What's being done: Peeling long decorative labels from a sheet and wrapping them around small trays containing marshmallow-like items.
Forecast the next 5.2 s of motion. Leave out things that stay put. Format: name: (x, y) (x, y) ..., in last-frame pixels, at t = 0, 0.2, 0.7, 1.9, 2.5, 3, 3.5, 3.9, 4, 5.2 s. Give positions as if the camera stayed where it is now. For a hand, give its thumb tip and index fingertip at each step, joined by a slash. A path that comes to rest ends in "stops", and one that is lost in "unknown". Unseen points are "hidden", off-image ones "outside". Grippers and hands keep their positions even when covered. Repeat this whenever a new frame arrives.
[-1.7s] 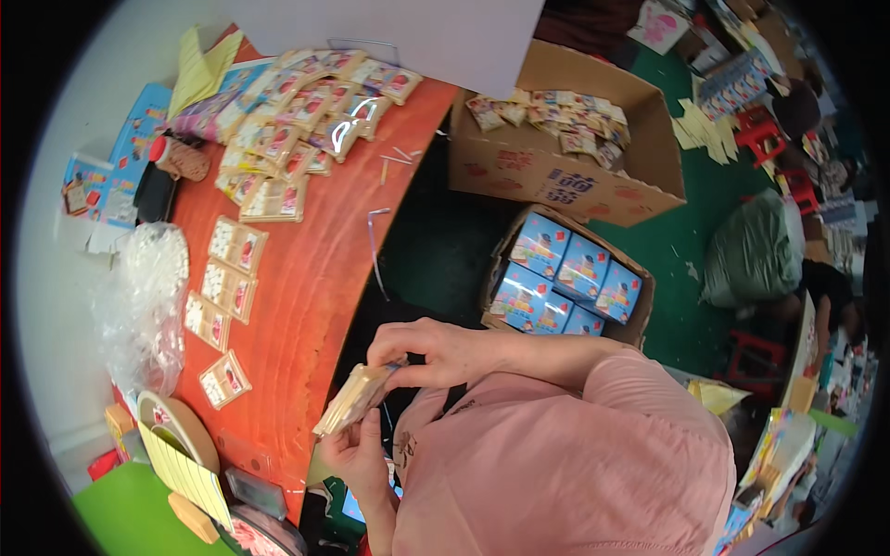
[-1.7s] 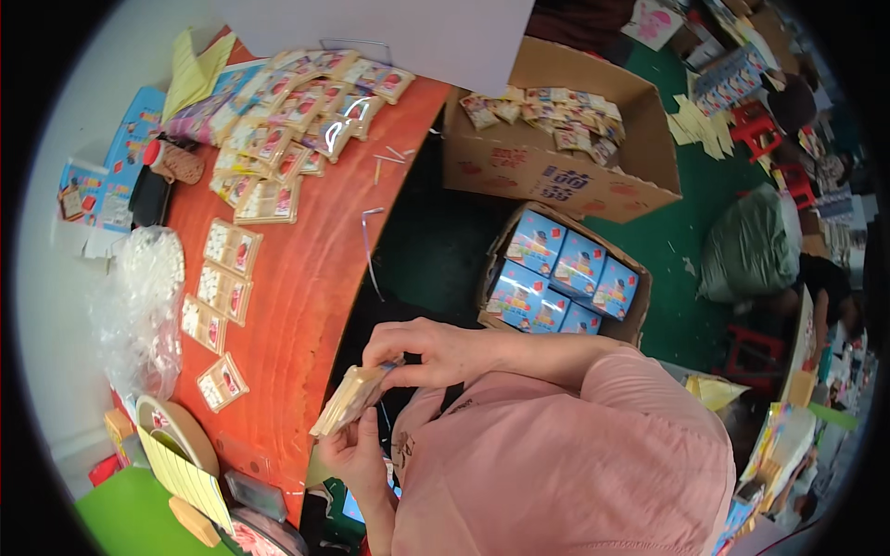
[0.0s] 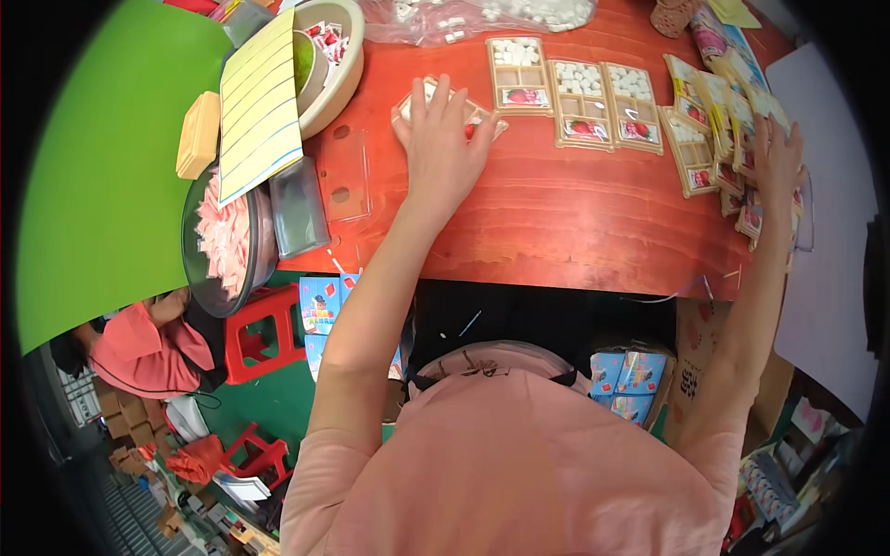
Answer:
marshmallow tray: (448, 117) (443, 125) (488, 187) (522, 211) (522, 211) (517, 192) (551, 201) stops
sheet of colorful labels: (259, 108) (259, 108) (259, 108) (273, 180) (408, 176) (406, 216) (396, 227) (398, 243) (398, 245) (416, 229)
yellow label strip: hidden hidden hidden hidden (409, 321) (419, 303) (415, 290) (414, 290) (414, 290) (451, 279)
yellow label strip: hidden hidden hidden hidden (414, 278) (416, 274) (410, 256) (411, 253) (410, 253) (430, 250)
pink label strip: hidden hidden hidden hidden (418, 231) (416, 240) (402, 224) (401, 224) (400, 225) (416, 221)
left hand: (488, 119)/(463, 96) (493, 138)/(463, 108) (498, 222)/(476, 165) (317, 235)/(300, 201) (352, 279)/(339, 248) (374, 282)/(377, 271) (335, 271)/(365, 258) (364, 316)/(383, 305) (365, 316)/(383, 306) (405, 309)/(416, 302)
right hand: (754, 129)/(765, 109) (738, 135)/(749, 117) (493, 201)/(508, 166) (341, 136)/(318, 76) (448, 114)/(445, 97) (507, 196)/(517, 160) (504, 267)/(462, 252) (514, 274)/(467, 259) (513, 273)/(467, 259) (407, 308)/(407, 303)

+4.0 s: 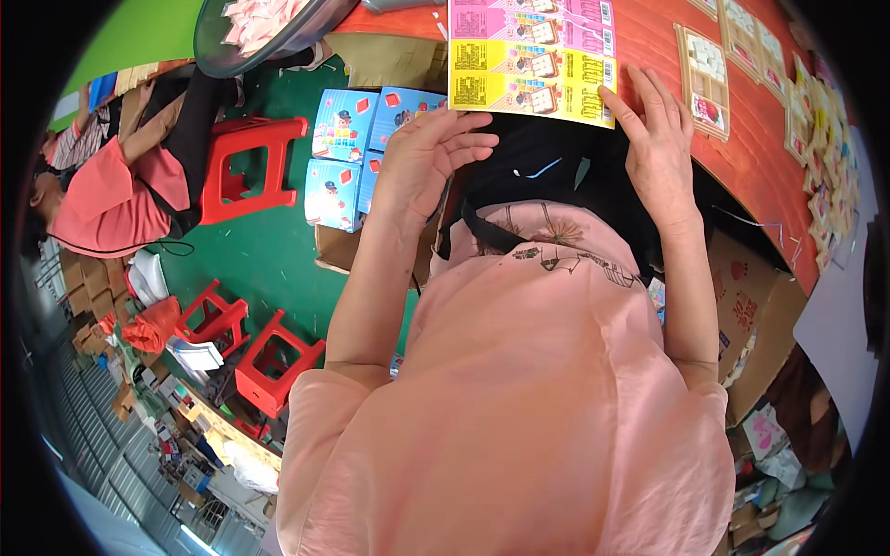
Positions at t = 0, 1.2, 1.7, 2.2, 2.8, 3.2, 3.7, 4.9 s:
sheet of colorful labels: (531, 42) (568, 32) (555, 13) (525, 5) stops
yellow label strip: (531, 97) (599, 96) (588, 55) (834, 194) (682, 136) (611, 63) (688, 85) (688, 94)
yellow label strip: (531, 61) (572, 61) (536, 32) (515, 54) (497, 62) stops
pink label strip: (531, 28) (562, 28) (555, 2) (504, 23) (522, 32) stops
left hand: (452, 108)/(475, 108) (518, 112)/(529, 112) (483, 78)/(496, 82) (442, 81)/(409, 76) (610, 114)/(633, 115) (562, 43)/(586, 59) (656, 52)/(669, 73) (651, 74)/(633, 59)
right hand: (646, 128)/(609, 89) (532, 107)/(533, 102) (628, 57)/(619, 54) (845, 232)/(846, 210) (600, 211)/(619, 199) (684, 83)/(699, 67) (768, 123)/(746, 90) (735, 109)/(732, 101)

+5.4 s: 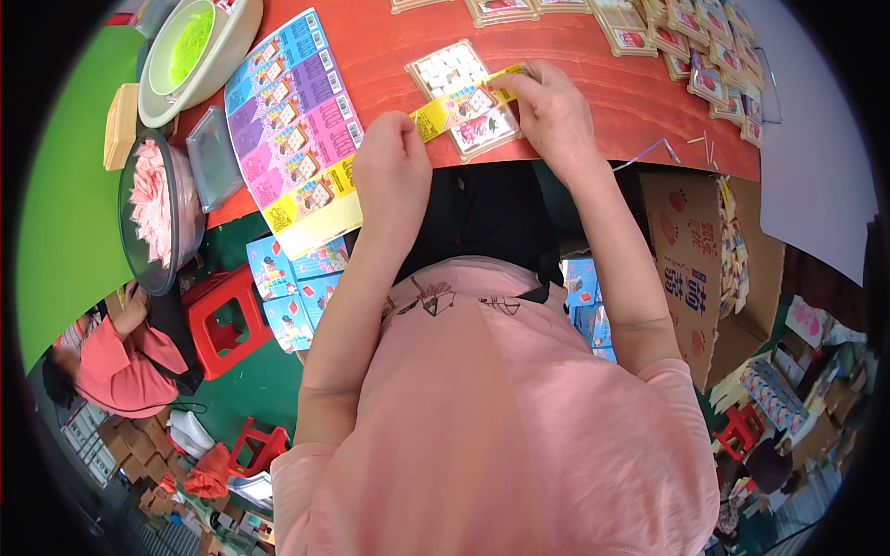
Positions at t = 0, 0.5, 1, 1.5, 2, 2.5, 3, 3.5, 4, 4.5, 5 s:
marshmallow tray: (462, 99) (453, 152) (458, 156) (547, 145) (508, 158) (555, 361) (578, 338) (610, 85) (730, 9) hidden hidden
marshmallow tray: outside outside outside outside outside outside outside outside outside outside (425, 66)
marshmallow tray: (501, 8) (501, 8) (501, 8) (501, 8) (501, 8) (501, 8) (501, 8) (501, 8) (501, 8) outside (521, 47)
yellow label strip: (466, 104) (442, 163) (465, 173) (543, 167) (531, 187) (554, 312) (565, 308) (603, 97) hidden hidden hidden
left hand: (410, 129)/(404, 129) (447, 211)/(436, 211) (457, 183)/(464, 168) (487, 192)/(475, 182) (500, 201)/(504, 178) (519, 306)/(549, 296) (524, 299)/(558, 288) (593, 101)/(592, 88) (662, 91)/(651, 64) outside (476, 58)/(464, 26)
right hand: (519, 94)/(500, 83) (503, 162)/(485, 146) (566, 169)/(564, 138) (556, 174)/(553, 150) (554, 189)/(547, 164) (572, 312)/(563, 300) (543, 283)/(538, 241) (565, 145)/(630, 85) (703, 15)/(734, 6) outside (497, 48)/(497, 19)

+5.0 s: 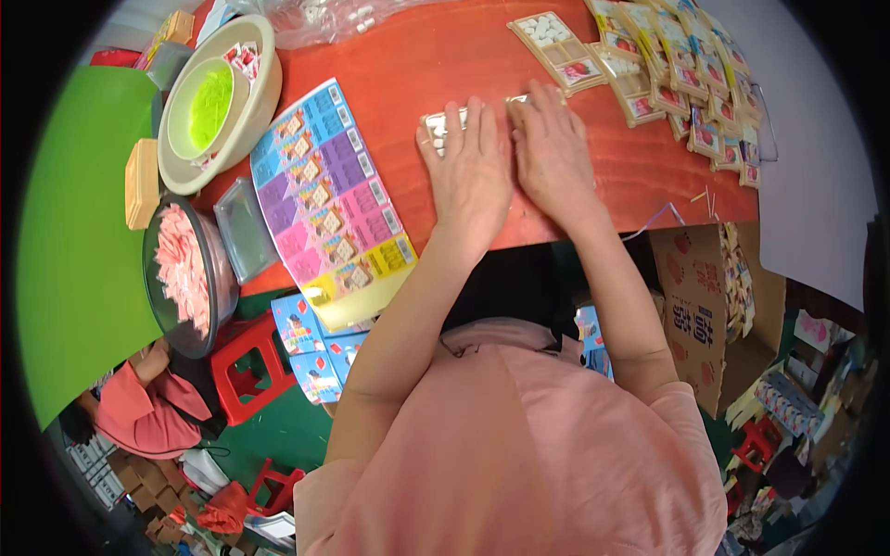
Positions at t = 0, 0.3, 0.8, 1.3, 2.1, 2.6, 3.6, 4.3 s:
marshmallow tray: (453, 150) (476, 151) (474, 163) stops
marshmallow tray: (542, 132) (556, 150) stops
sheet of colorful labels: (327, 208) (327, 208) (347, 215) (353, 215) (355, 215) (356, 203) (317, 200) (329, 179)
yellow label strip: (359, 272) (359, 272) (349, 273) (375, 263) (384, 263) (381, 263) (667, 144) (639, 158)
pink label strip: (343, 249) (343, 249) (344, 242) (350, 242) (354, 245) (354, 237) (322, 247) (329, 230)
left hand: (500, 140)/(488, 106) (518, 135)/(488, 92) (304, 294)/(299, 290) (333, 301)/(334, 286) (341, 298)/(340, 285) (326, 288)/(332, 277) (368, 254)/(327, 237) (386, 243)/(355, 220)
right hand: (519, 129)/(518, 98) (537, 132)/(536, 103) (370, 277)/(360, 267) (332, 300)/(336, 295) (341, 291)/(343, 286) (341, 277)/(340, 272) (740, 209)/(739, 186) (710, 212)/(706, 192)

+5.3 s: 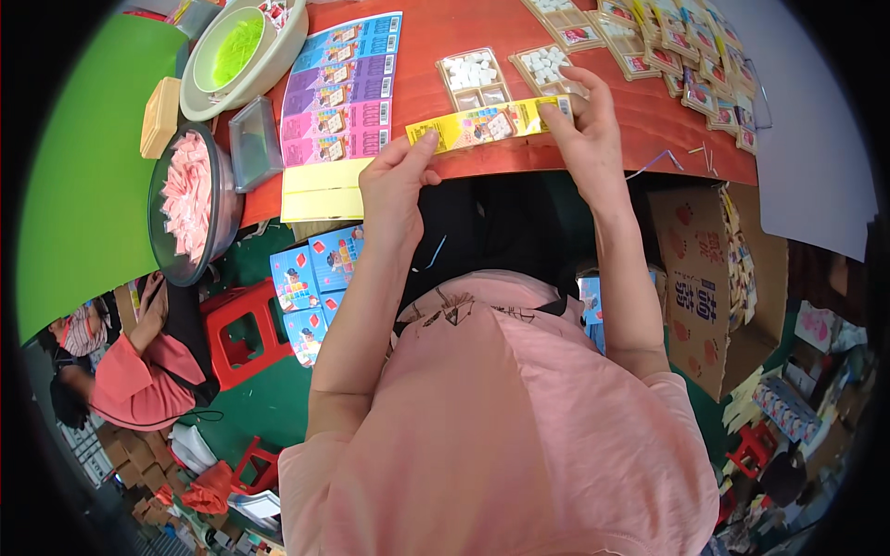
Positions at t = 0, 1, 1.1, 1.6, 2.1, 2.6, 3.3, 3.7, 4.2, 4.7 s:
marshmallow tray: (478, 95) (481, 132) (479, 139) (461, 179) (510, 163) (516, 177) (571, 321) (550, 162) (698, 34) hidden
yellow label strip: (488, 124) (475, 134) (474, 142) (463, 191) (509, 179) (561, 216) (571, 294) (567, 173) hidden hidden
left hand: (425, 129)/(433, 144) (436, 152)/(422, 164) (437, 162)/(423, 174) (457, 196)/(461, 187) (504, 182)/(496, 169) (515, 207)/(503, 168) (533, 304)/(566, 293) (544, 196)/(540, 161) (563, 138)/(557, 115) (416, 146)/(411, 138)
right hand: (547, 102)/(557, 73) (518, 134)/(501, 110) (516, 140)/(499, 116) (511, 168)/(504, 135) (539, 179)/(530, 168) (549, 215)/(563, 195) (564, 280)/(563, 267) (587, 181)/(593, 142) (684, 13)/(708, 5) (580, 74)/(586, 57)

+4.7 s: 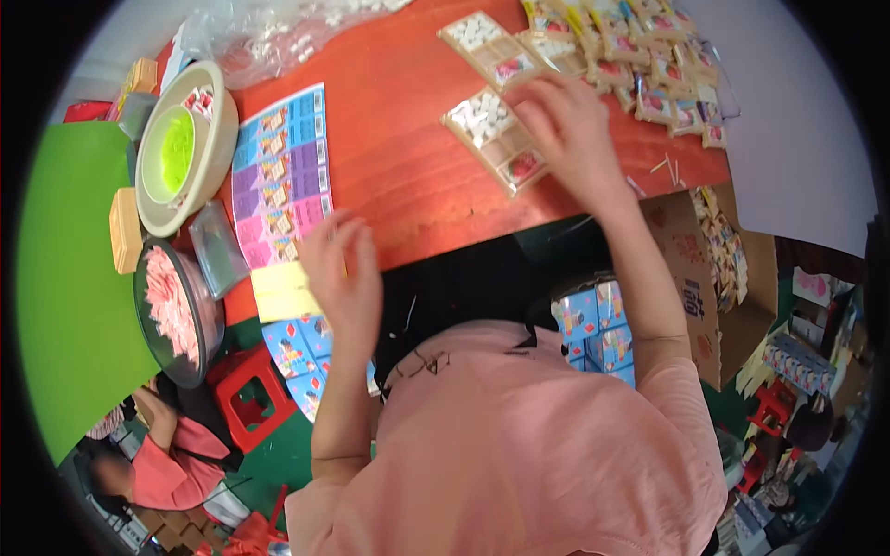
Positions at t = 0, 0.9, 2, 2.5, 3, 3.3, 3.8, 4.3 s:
marshmallow tray: (499, 139) (499, 139) (499, 139) (499, 139) (499, 139) (499, 139) (499, 139) (479, 164)
sheet of colorful labels: (284, 197) (361, 194) (348, 216) (338, 215) (342, 208) (298, 203) (289, 251) (289, 251)
pink label strip: (282, 249) (349, 228) (357, 240) (352, 235) (335, 246) (408, 153) (404, 201) (355, 182)
left hand: (366, 233)/(359, 226) (318, 276)/(319, 274) (339, 277)/(341, 271) (333, 272)/(334, 264) (325, 268)/(328, 261) (270, 266)/(264, 256) (331, 251)/(356, 220) (293, 223)/(308, 211)
right hand: (525, 113)/(530, 90) (354, 244)/(339, 223) (340, 273)/(341, 270) (331, 274)/(330, 267) (336, 235)/(337, 231) (513, 88)/(492, 77) (374, 289)/(365, 281) (465, 193)/(486, 163)

